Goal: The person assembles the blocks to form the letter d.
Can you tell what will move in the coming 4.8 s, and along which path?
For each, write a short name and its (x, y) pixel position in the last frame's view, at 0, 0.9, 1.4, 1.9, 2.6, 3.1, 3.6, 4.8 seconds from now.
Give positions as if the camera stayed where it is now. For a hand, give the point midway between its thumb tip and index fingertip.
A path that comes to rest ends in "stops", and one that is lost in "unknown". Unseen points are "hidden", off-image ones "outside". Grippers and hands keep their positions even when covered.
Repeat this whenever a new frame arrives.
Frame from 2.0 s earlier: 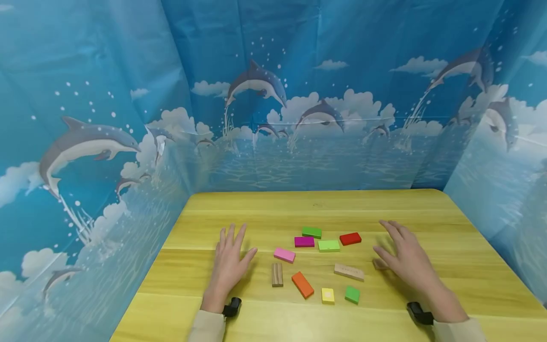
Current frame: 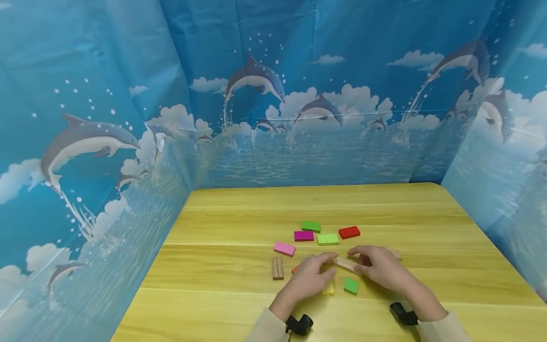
long wooden block: (348, 265) (356, 269) (361, 273) stops
left hand: (349, 262) (358, 269) (369, 274) (371, 274) (374, 273) stops
right hand: (362, 261) (364, 262) (369, 271) (371, 267) (381, 247) (388, 242) (390, 251) (392, 253)

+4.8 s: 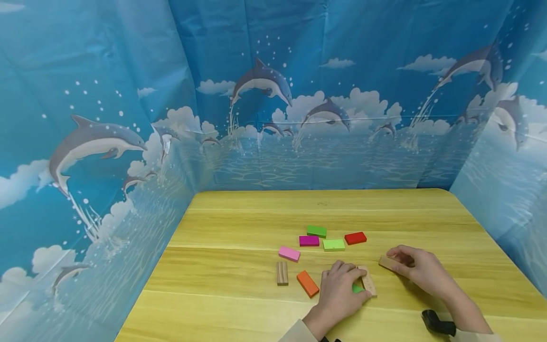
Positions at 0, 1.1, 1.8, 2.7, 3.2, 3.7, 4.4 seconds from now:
long wooden block: (393, 265) (380, 261) (372, 255) (360, 250) stops
right hand: (400, 261) (387, 249) (380, 245) (371, 243) stops

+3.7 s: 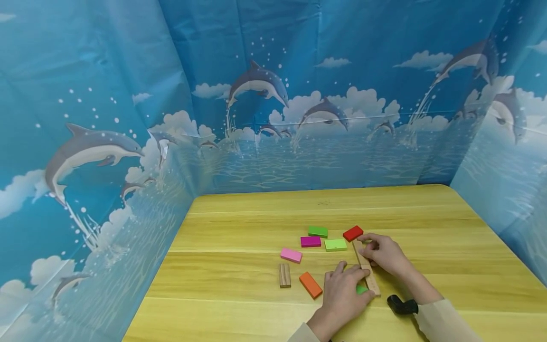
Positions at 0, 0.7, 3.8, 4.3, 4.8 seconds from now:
right hand: (371, 245) (372, 245) (365, 227) stops

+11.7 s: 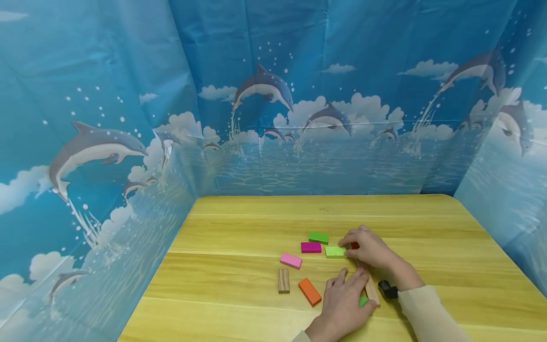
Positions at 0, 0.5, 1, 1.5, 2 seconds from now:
right hand: (353, 249) (353, 250) (354, 252) (350, 248) (349, 238)

